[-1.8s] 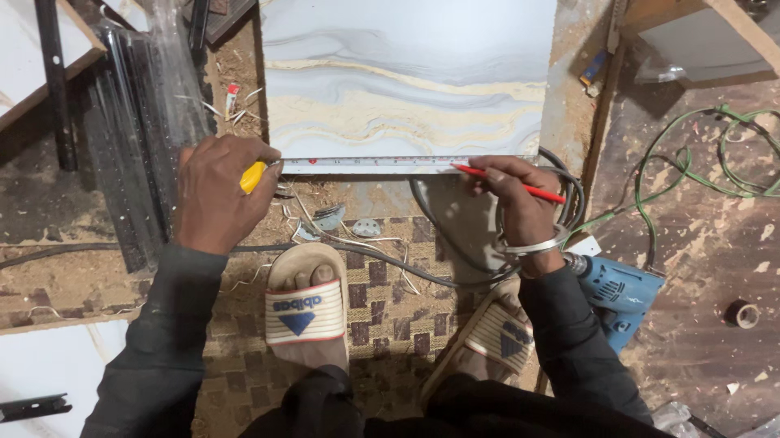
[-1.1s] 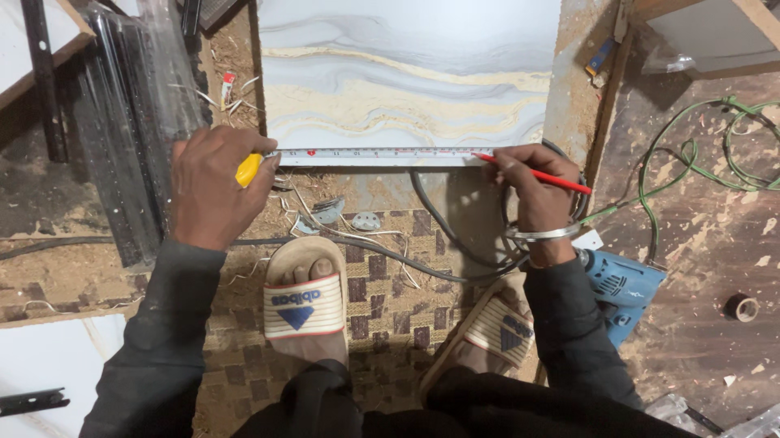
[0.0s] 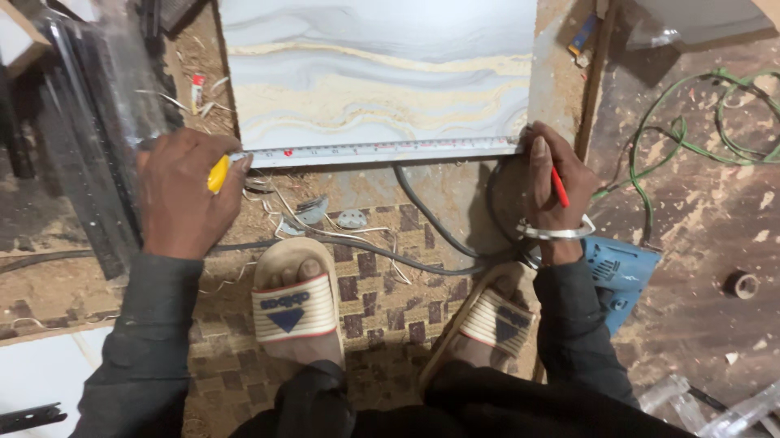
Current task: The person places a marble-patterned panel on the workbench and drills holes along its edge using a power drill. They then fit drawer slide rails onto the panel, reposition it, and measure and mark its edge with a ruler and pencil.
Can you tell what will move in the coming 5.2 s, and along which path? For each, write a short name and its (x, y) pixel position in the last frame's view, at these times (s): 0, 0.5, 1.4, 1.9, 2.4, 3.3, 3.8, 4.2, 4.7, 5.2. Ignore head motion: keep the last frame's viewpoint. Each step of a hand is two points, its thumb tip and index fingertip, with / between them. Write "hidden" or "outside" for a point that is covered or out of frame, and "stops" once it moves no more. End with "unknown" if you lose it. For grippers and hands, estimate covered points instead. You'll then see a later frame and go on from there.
red pencil: (556, 180) (523, 178) (466, 171) (465, 177) (463, 180) (459, 177) (460, 177) (459, 177) (467, 173) (444, 174)
right hand: (542, 140)/(540, 126) (522, 154)/(489, 131) (427, 163)/(425, 152) (430, 165)/(425, 155) (428, 167)/(425, 157) (423, 161)/(424, 154) (423, 161)/(423, 155) (423, 162)/(421, 155) (430, 161)/(429, 154) (409, 162)/(405, 152)

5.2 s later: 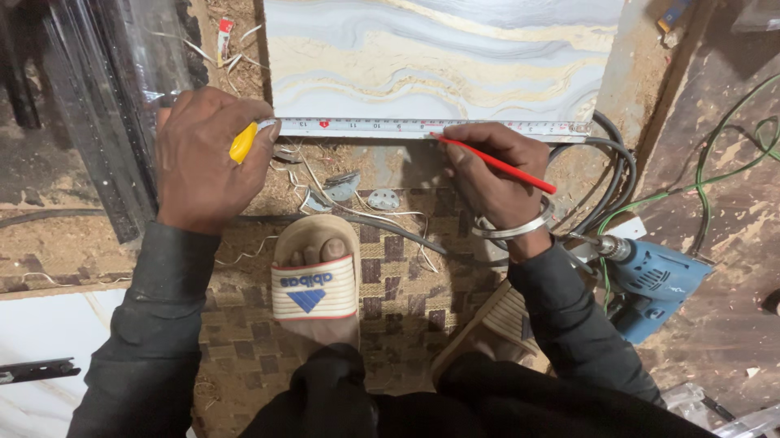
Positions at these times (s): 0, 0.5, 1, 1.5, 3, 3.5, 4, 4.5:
red pencil: (495, 163) (514, 162) (514, 164) (505, 163) (496, 164) (497, 160) (497, 159) (554, 160)
right hand: (455, 145)/(452, 133) (476, 141)/(472, 134) (475, 144)/(474, 137) (469, 148)/(468, 136) (459, 145)/(459, 136) (459, 144)/(460, 135) (460, 143)/(461, 133) (524, 138)/(515, 126)

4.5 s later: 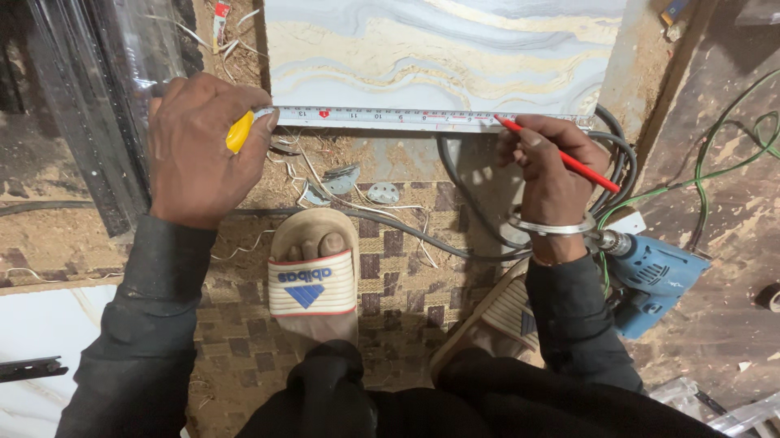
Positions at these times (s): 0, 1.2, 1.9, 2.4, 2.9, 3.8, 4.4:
yellow tape measure: (239, 133) (240, 131) (241, 132) (240, 132) (241, 132) (232, 138) (225, 139)
red pencil: (558, 155) (465, 152) (464, 152) (463, 154) (464, 154) (659, 171) (644, 167)
left hand: (264, 121)/(262, 113) (265, 120)/(262, 111) (266, 120)/(262, 111) (263, 120)/(261, 110) (265, 120)/(261, 111) (258, 128)/(252, 119) (252, 134)/(242, 127)
right hand: (528, 133)/(519, 120) (429, 137)/(424, 126) (427, 135)/(425, 123) (426, 136)/(424, 125) (425, 137)/(424, 127) (627, 147)/(621, 134) (612, 150)/(604, 135)

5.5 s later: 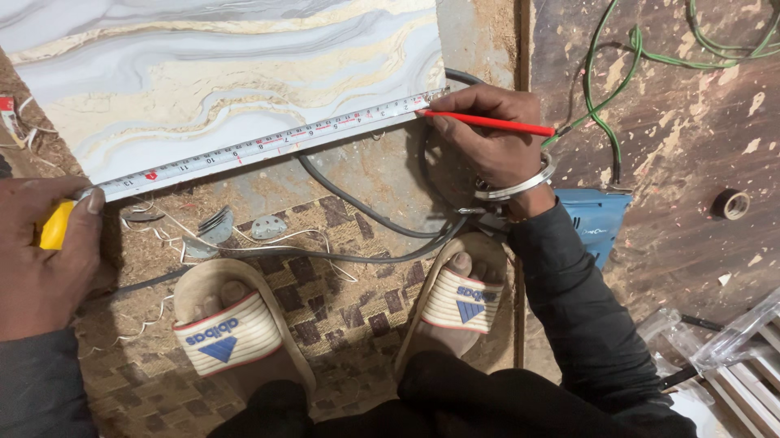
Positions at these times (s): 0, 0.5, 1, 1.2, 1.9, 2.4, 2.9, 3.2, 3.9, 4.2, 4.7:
yellow tape measure: (56, 226) (57, 225) (58, 224) (57, 224) (57, 224) (58, 226) (68, 233) (65, 243) (104, 305) (93, 292) (82, 296)
red pencil: (486, 122) (486, 122) (487, 121) (489, 121) (485, 122) (563, 124) (558, 188) (551, 198) (466, 225) (451, 286) (528, 296)
left hand: (86, 212)/(77, 208) (88, 210)/(79, 202) (88, 211)/(76, 201) (91, 203)/(78, 201) (88, 206)/(76, 200) (87, 207)/(80, 199) (96, 208)/(84, 201) (134, 217)/(72, 186) (171, 265)/(101, 247) (154, 268)/(98, 243) (156, 261)/(140, 228)
right hand: (438, 117)/(439, 104) (440, 117)/(440, 107) (440, 114)/(440, 105) (440, 115)/(441, 105) (438, 117)/(440, 108) (515, 97)/(514, 88) (519, 156)/(518, 147) (512, 170)/(512, 158) (433, 192)/(420, 175) (387, 240)/(418, 200) (414, 204)/(679, 159)

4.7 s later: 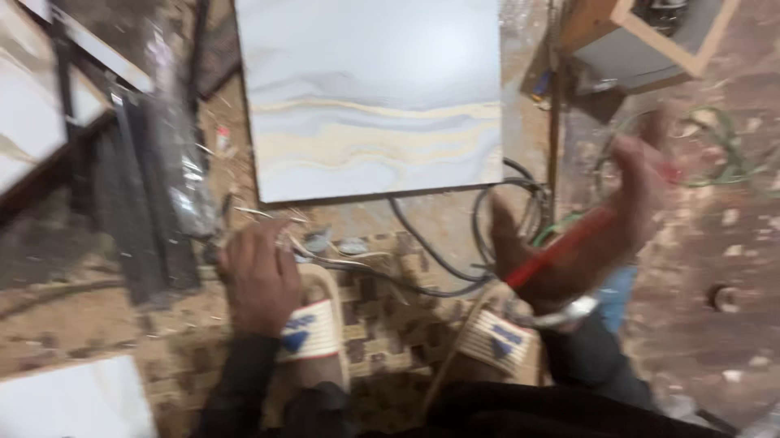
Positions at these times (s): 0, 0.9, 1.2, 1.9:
red pencil: (583, 234) (526, 235) (567, 235) (474, 234)
metal try square: (219, 58) (219, 58) outside (350, 119)
left hand: (283, 249)/(283, 223) (219, 61)/(192, 24) (125, 111)/(80, 45) (314, 237)/(318, 189)
right hand: (515, 196)/(645, 154) (478, 216)/(554, 164) (524, 214)/(595, 163) (456, 207)/(467, 162)

